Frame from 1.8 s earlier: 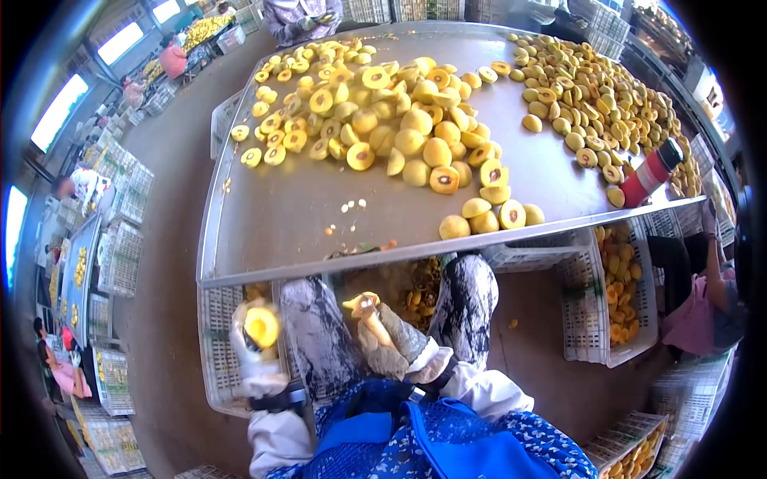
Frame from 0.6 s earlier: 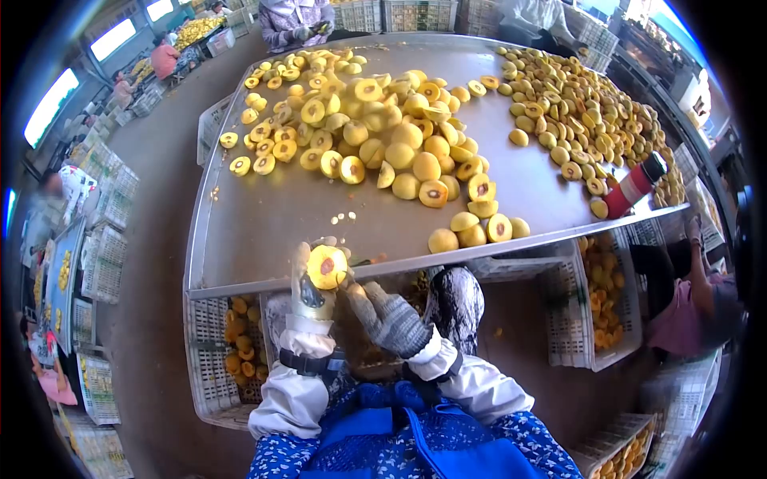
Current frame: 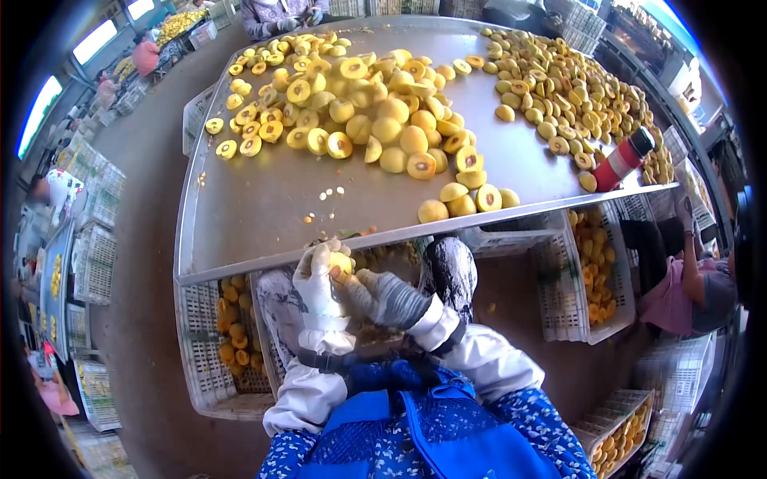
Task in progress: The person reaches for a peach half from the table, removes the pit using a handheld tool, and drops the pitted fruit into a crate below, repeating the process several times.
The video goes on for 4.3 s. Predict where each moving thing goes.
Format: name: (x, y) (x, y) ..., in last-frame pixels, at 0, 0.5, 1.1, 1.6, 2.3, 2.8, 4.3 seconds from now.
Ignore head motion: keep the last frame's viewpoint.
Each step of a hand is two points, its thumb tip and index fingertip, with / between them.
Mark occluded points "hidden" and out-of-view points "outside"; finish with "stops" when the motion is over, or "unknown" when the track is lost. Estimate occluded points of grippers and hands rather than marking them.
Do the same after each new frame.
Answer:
pitting tool with wooden handle: (344, 279) (363, 302) (363, 292) (342, 253) hidden hidden (341, 246)
yellow peach half: (339, 265) (284, 281) hidden hidden hidden hidden hidden
yellow peach half: (339, 145) (339, 145) (343, 137) (317, 236) (335, 277) (312, 301) hidden
yellow peach half: hidden hidden hidden (319, 141) (319, 141) (319, 141) (304, 231)
left hand: (320, 247)/(335, 246) (274, 261)/(271, 258) (351, 155)/(345, 133) (285, 218)/(322, 215) (327, 245)/(340, 276) (307, 281)/(315, 279) (270, 212)/(309, 208)
right hand: (346, 289)/(351, 291) (376, 293)/(367, 323) (367, 290)/(357, 291) (358, 279)/(346, 258) (355, 310)/(340, 292) (354, 321)/(344, 305) (356, 274)/(343, 256)

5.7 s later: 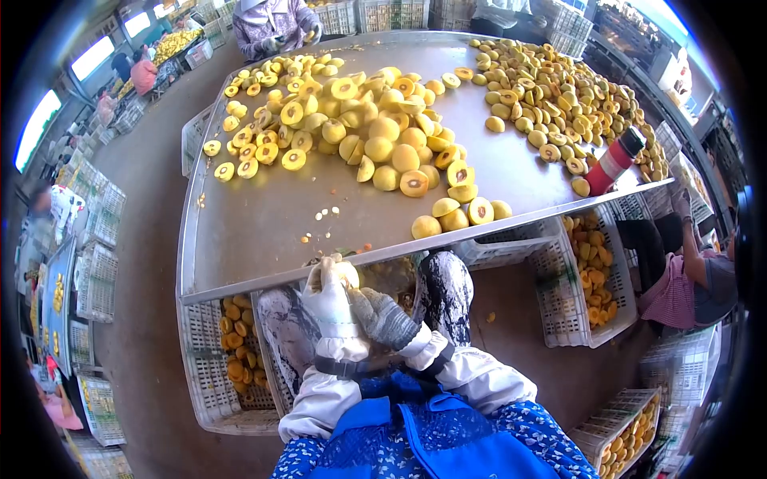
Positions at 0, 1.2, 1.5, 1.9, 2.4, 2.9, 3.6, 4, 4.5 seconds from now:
pitting tool with wooden handle: (352, 291) (354, 321) (354, 330) (347, 312) (338, 290) (331, 270) (337, 284) (343, 285) (349, 317)
yellow peach half: (344, 275) (376, 328) (291, 321) hidden hidden hidden hidden hidden hidden
yellow peach half: (294, 159) (294, 159) (294, 159) (294, 159) (296, 185) (320, 263) (327, 275) (338, 273) (343, 293)
left hand: (327, 258)/(337, 259) (436, 334)/(441, 320) (279, 305)/(290, 303) (278, 167)/(256, 152) (294, 172)/(299, 173) (289, 246)/(318, 244) (292, 261)/(323, 258) (314, 261)/(336, 256) (301, 261)/(335, 281)
right hand: (356, 309)/(344, 296) (367, 342)/(367, 355) (353, 307)/(348, 336) (366, 315)/(352, 320) (353, 305)/(346, 300) (330, 281)/(340, 272) (337, 290)/(327, 288) (347, 289)/(334, 298) (349, 307)/(340, 328)

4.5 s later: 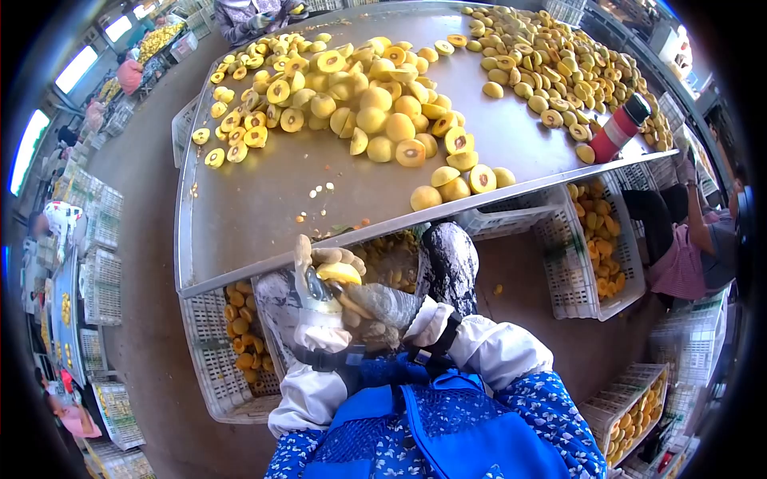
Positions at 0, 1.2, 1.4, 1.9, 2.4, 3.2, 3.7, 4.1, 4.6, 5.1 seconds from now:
pitting tool with wooden handle: (346, 299) (379, 233) (356, 215) (351, 269) (346, 283) (359, 306) (370, 302) (374, 286) (366, 176) (354, 181)
yellow peach half: hidden (335, 195) (342, 234) (336, 262) (339, 268) (350, 279) (293, 265) (201, 331) hidden hidden
left hand: (293, 243)/(329, 262) (324, 186)/(328, 177) (323, 230)/(350, 224) (330, 256)/(334, 244) (303, 259)/(331, 251) (312, 255)/(355, 260) (258, 260)/(289, 245) (201, 326)/(193, 324) (296, 291)/(292, 287) (314, 264)/(312, 258)
right hand: (345, 289)/(338, 312) (376, 256)/(371, 235) (361, 248)/(355, 220) (365, 288)/(358, 272) (349, 300)/(344, 290) (364, 288)/(344, 290) (380, 316)/(364, 295) (383, 287)/(375, 293) (363, 210)/(365, 198) (389, 192)/(367, 202)

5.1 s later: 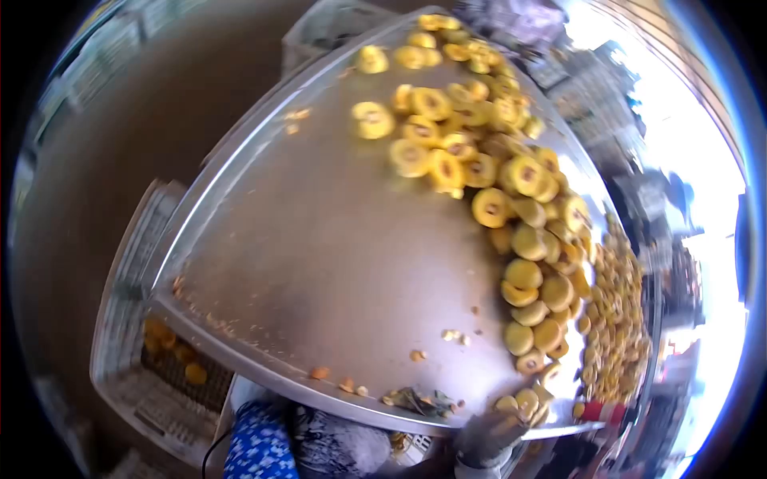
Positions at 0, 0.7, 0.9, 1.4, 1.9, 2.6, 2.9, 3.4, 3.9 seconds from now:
pitting tool with wooden handle: (523, 407) (513, 408) (514, 423) (607, 323) (586, 246) (510, 246) (602, 302) (547, 435) outside
heap of peach halves: (539, 245) (539, 245) (539, 245) (550, 269) (519, 256) (480, 331) (552, 425) stops
yellow peach half: hidden hidden hidden hidden hidden hidden hidden (568, 329) outside
left hand: (324, 321)/(325, 308) (213, 396)/(183, 357) (296, 435)/(270, 398) (613, 231)/(619, 206) (582, 227)/(576, 212) (478, 278)/(486, 236) (530, 333)/(539, 299) (560, 345)/(576, 313) outside
right hand: (519, 420)/(502, 418) (498, 425)/(495, 416) (503, 436)/(505, 419) (600, 328)/(601, 316) (578, 248)/(577, 241) (514, 260)/(509, 247) (594, 316)/(586, 302) (532, 450)/(535, 435) outside

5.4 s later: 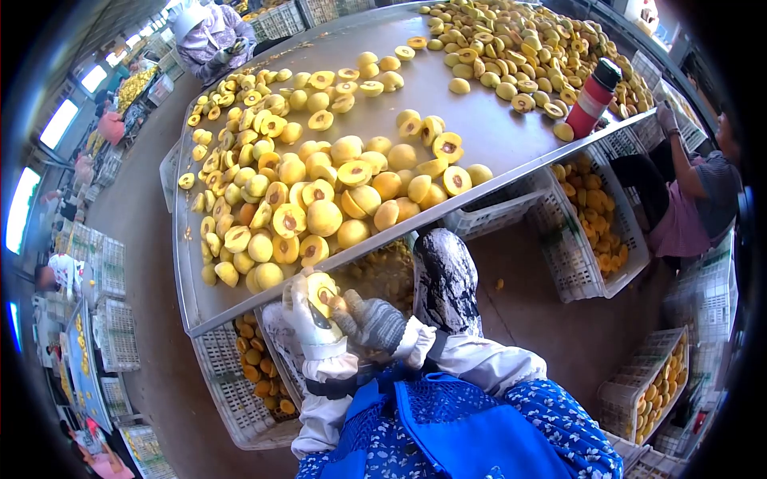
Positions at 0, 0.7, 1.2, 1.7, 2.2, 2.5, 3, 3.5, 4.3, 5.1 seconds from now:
pitting tool with wooden handle: (334, 303) (330, 301) (326, 297) (332, 294) (341, 296) (341, 297) (339, 304) (346, 308) (335, 333) (348, 314)
yellow peach half: (321, 293) (315, 292) (314, 291) (319, 290) (326, 288) (328, 287) (328, 292) (336, 299) (343, 311) (311, 311)
left hand: (295, 280)/(307, 273) (297, 286)/(299, 278) (297, 287)/(303, 272) (294, 283)/(313, 270) (297, 284)/(311, 270) (310, 280)/(308, 273) (307, 284)/(312, 276) (315, 280)/(334, 274) (320, 298)/(338, 293) (285, 315)/(301, 299)
right hand: (344, 327)/(342, 302) (329, 312)/(337, 308) (343, 324)/(332, 300) (346, 320)/(336, 291) (347, 313)/(350, 299) (347, 319)/(339, 301) (338, 314)/(337, 314) (344, 311)/(344, 324) (346, 329)/(357, 358) (343, 334)/(341, 318)

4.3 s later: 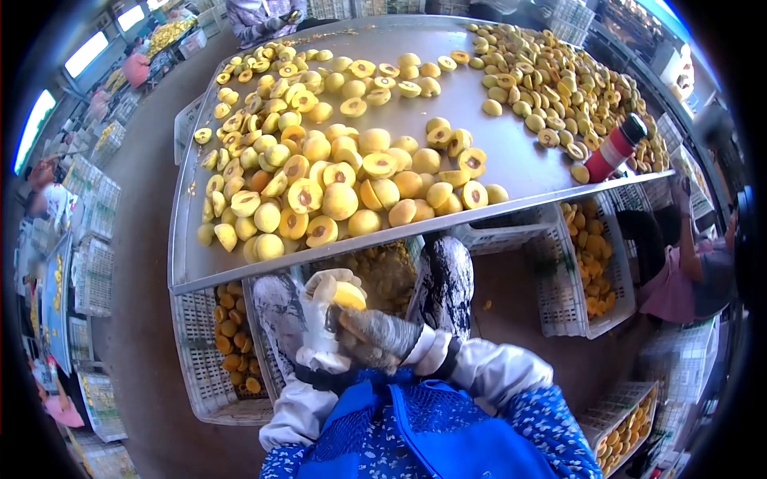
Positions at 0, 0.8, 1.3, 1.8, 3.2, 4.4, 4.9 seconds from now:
pitting tool with wooden handle: (337, 316) (349, 301) (343, 312) (373, 283) (342, 293) (343, 298) (372, 316)
yellow peach half: (348, 296) (309, 291) hidden hidden hidden hidden hidden
yellow peach half: (304, 195) (304, 195) (304, 195) (309, 199) (334, 281) (343, 283) (301, 296)
left hand: (329, 278)/(345, 277) (282, 290)/(302, 277) (218, 323)/(192, 311) (313, 205)/(303, 181) (311, 263)/(322, 260) (322, 267)/(341, 261) (274, 282)/(297, 272)
right hand: (350, 315)/(354, 346) (341, 320)/(341, 303) (334, 332)/(333, 317) (363, 302)/(364, 286) (343, 322)/(342, 288) (347, 303)/(350, 332) (365, 330)/(356, 326)

